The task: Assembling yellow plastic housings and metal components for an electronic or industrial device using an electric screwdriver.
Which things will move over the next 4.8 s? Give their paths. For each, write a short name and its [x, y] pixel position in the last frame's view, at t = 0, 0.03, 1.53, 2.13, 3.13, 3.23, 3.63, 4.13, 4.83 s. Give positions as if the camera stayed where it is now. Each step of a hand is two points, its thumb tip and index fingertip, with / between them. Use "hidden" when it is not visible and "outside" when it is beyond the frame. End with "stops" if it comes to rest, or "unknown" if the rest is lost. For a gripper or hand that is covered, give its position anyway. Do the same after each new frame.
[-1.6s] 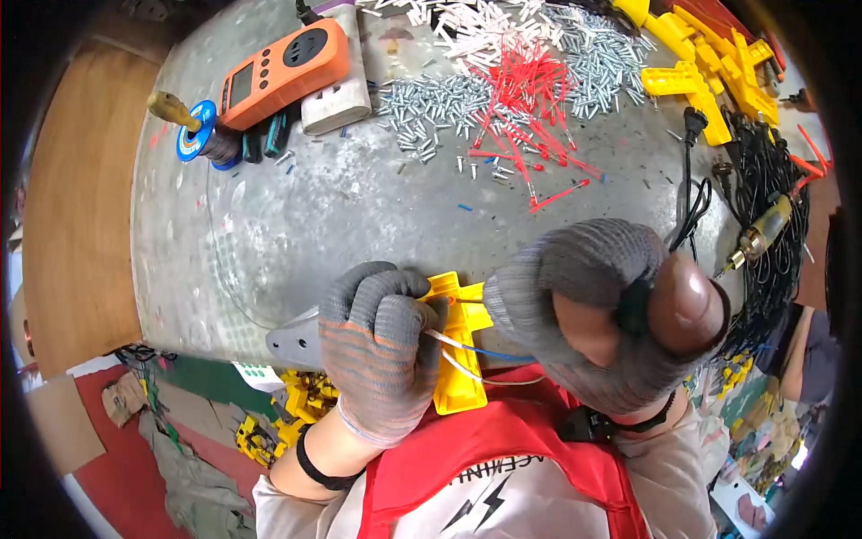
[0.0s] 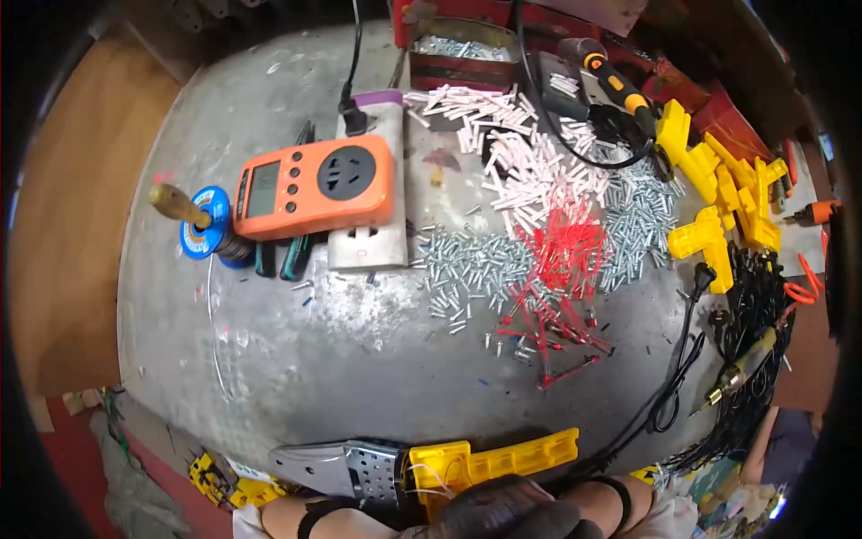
yellow pipe welder body with metal heating plate: [439, 469] [429, 474] [436, 451] [423, 450] [424, 448] [430, 445] [431, 445] [444, 440] [411, 445]
yellow plastic housing cover: [706, 243] [706, 243] [706, 243] [706, 243] [695, 353] [657, 354] [700, 430] [582, 524] [452, 472]
black power cord with plug: [673, 377] [673, 377] [674, 396] [669, 393] [646, 417] stops
left hand: [529, 351]/[517, 310] [510, 348]/[495, 310] [469, 504]/[471, 474] [433, 501]/[462, 462] [435, 496]/[469, 458] [437, 496]/[475, 456] [441, 493]/[479, 452] [457, 497]/[472, 460] [460, 521]/[475, 500]
right hand: [553, 497]/[563, 508] [546, 502]/[556, 512] [614, 455]/[625, 434] [567, 452]/[560, 432] [670, 381]/[671, 350] [660, 361]/[678, 313] [644, 426]/[678, 388] [533, 490]/[574, 439] [510, 481]/[497, 456]

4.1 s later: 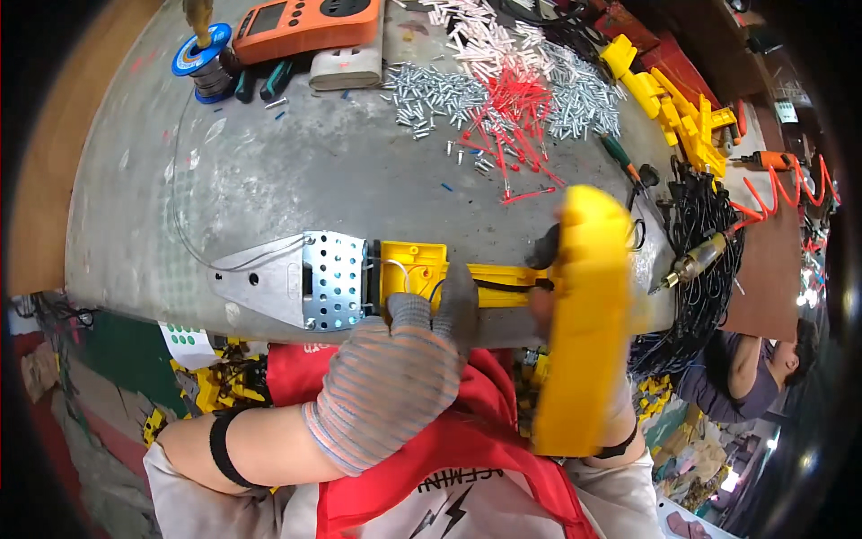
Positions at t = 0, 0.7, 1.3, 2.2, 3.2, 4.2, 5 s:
yellow pipe welder body with metal heating plate: [408, 276] [374, 281] [390, 286] [385, 282] [378, 289] [344, 269] [363, 280]
yellow plastic housing cover: [587, 310] [425, 285] [434, 288] [428, 286] [419, 292] [393, 270] [410, 290]
left hand: [425, 353]/[438, 302] [432, 382]/[448, 343] [436, 379]/[441, 353] [436, 370]/[446, 353] [432, 375]/[444, 351] [415, 405]/[445, 345] [421, 146]/[429, 139]
right hand: [515, 304]/[550, 229] [485, 316]/[470, 271] [499, 183]/[490, 157] [515, 178]/[527, 166] [435, 262]/[442, 247] [530, 340]/[529, 328] [510, 400]/[505, 384]

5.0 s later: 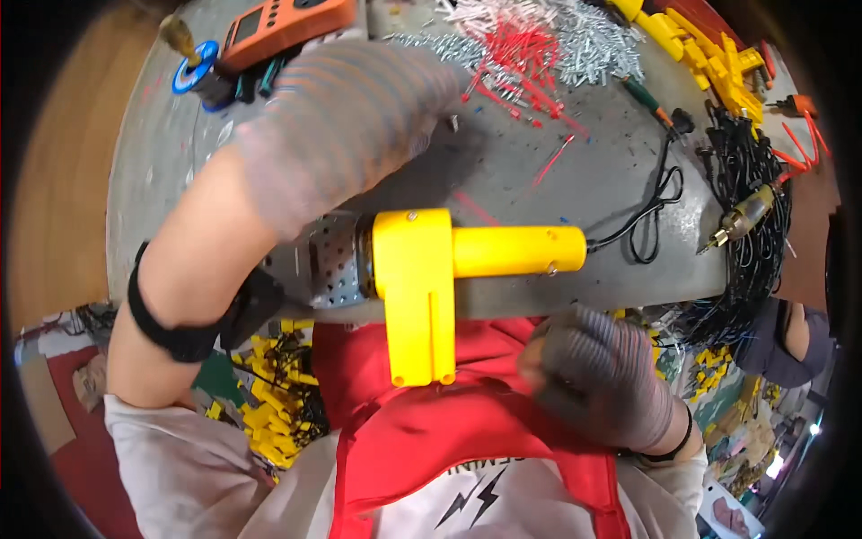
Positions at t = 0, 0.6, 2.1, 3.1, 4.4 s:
yellow pipe welder body with metal heating plate: [370, 256] [382, 264] [349, 269] [357, 265] [384, 274]
yellow plastic housing cover: [420, 263] [428, 266] [397, 269] [395, 260] [413, 266]
gold powered screwdriver with orange coiled hose: [745, 216] [745, 216] [745, 216] [800, 246] [736, 207]
left hand: [412, 113]/[418, 105] [391, 416]/[389, 403] [527, 293]/[528, 242] [536, 287]/[535, 242] [552, 295]/[536, 255]
right hand: [537, 378]/[527, 360] [505, 234]/[511, 218] [699, 244]/[705, 218] [790, 290]/[792, 181] [775, 416]/[744, 157]

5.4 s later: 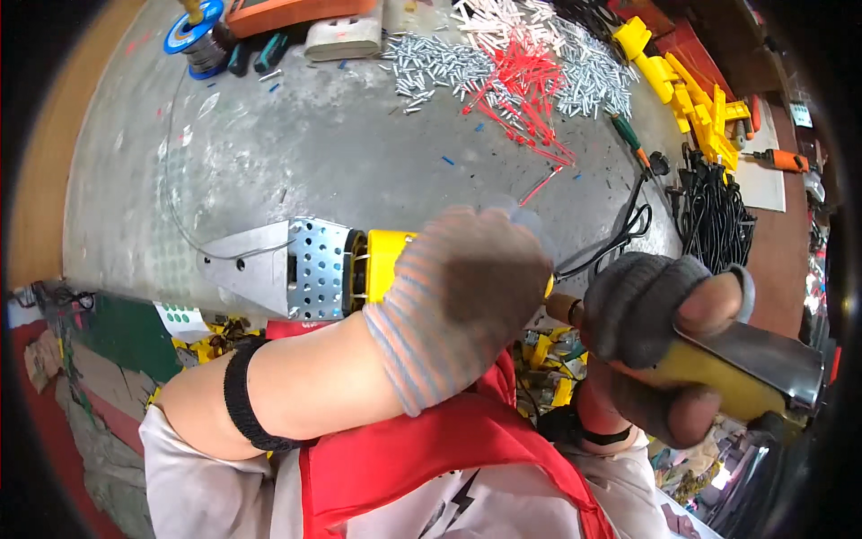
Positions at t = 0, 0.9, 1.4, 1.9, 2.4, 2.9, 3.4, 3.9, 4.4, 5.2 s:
yellow pipe welder body with metal heating plate: [358, 269] [410, 226] [401, 201] [408, 209] [402, 206] [363, 220] [569, 339] [426, 294] [486, 299] [491, 290]
yellow plastic housing cover: [388, 263] [444, 215] [433, 205] [446, 210] [440, 205] [396, 220] [558, 350] [419, 282] [443, 255] [459, 268]
gold powered screwdriver with orange coiled hose: [707, 361] [738, 281] [670, 408] [666, 440] [683, 406] [678, 267] stops
left hand: [507, 305]/[497, 277] [442, 345]/[470, 304] [434, 315]/[485, 268] [442, 321]/[456, 297] [442, 337]/[459, 299] [497, 269]/[509, 217] unknown

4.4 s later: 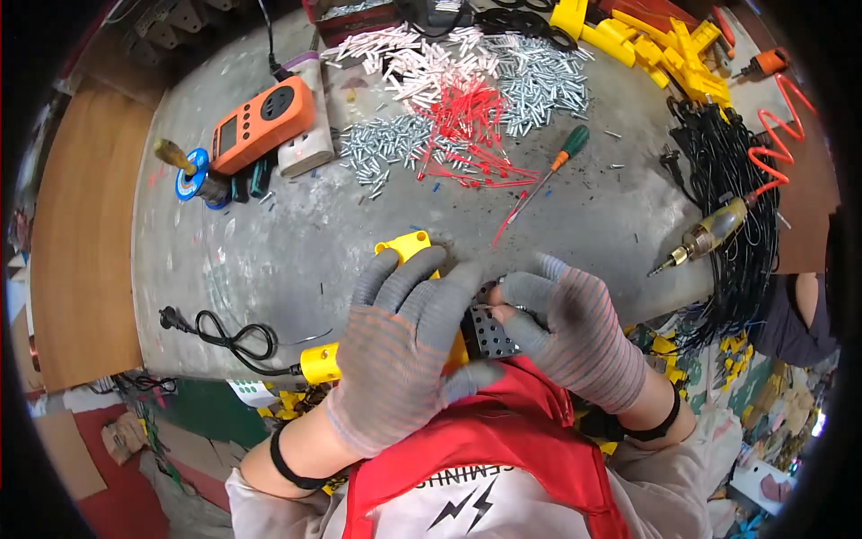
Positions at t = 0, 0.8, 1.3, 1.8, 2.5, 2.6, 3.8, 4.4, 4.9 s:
yellow plastic housing cover: [411, 317] [427, 324] [418, 324] [417, 321] [420, 317] [418, 316] [417, 317] [423, 300] [418, 308]
gold powered screwdriver with orange coiled hose: [711, 230] [711, 230] [711, 230] [703, 242] [635, 268] [632, 268] [610, 302] [609, 306] [612, 320]
left hand: [496, 378]/[482, 277] [492, 376]/[488, 255] [484, 368]/[502, 260] [483, 348]/[483, 289] [478, 338]/[486, 278] [478, 337]/[486, 277] [478, 341]/[483, 283] [481, 358]/[486, 314] [490, 370]/[501, 320]
right hand: [504, 315]/[505, 294] [557, 306]/[565, 292] [498, 368]/[491, 345] [698, 254]/[725, 236] [686, 234]/[648, 205] [676, 237]/[640, 209] [656, 263]/[628, 241] [674, 266]/[641, 246] [670, 283]/[634, 259]

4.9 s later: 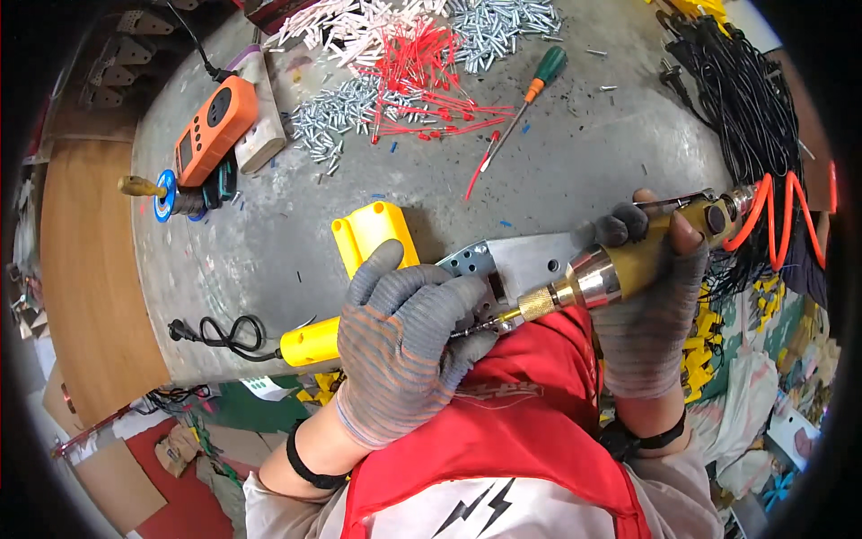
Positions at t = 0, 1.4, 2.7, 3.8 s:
yellow plastic housing cover: [388, 283] [396, 307] [415, 334] [404, 325]
gold powered screwdriver with orange coiled hose: [633, 263] [673, 242] [516, 229] [703, 204]
black power cord with plug: [229, 337] [215, 338] [214, 381] [210, 385]
left hand: [485, 339]/[479, 285] [354, 367]/[336, 321] [372, 364]/[351, 322] [378, 363]/[345, 319]
right hand: [687, 219]/[640, 192] [746, 183]/[691, 140] [669, 170]/[620, 157] [753, 174]/[708, 128]

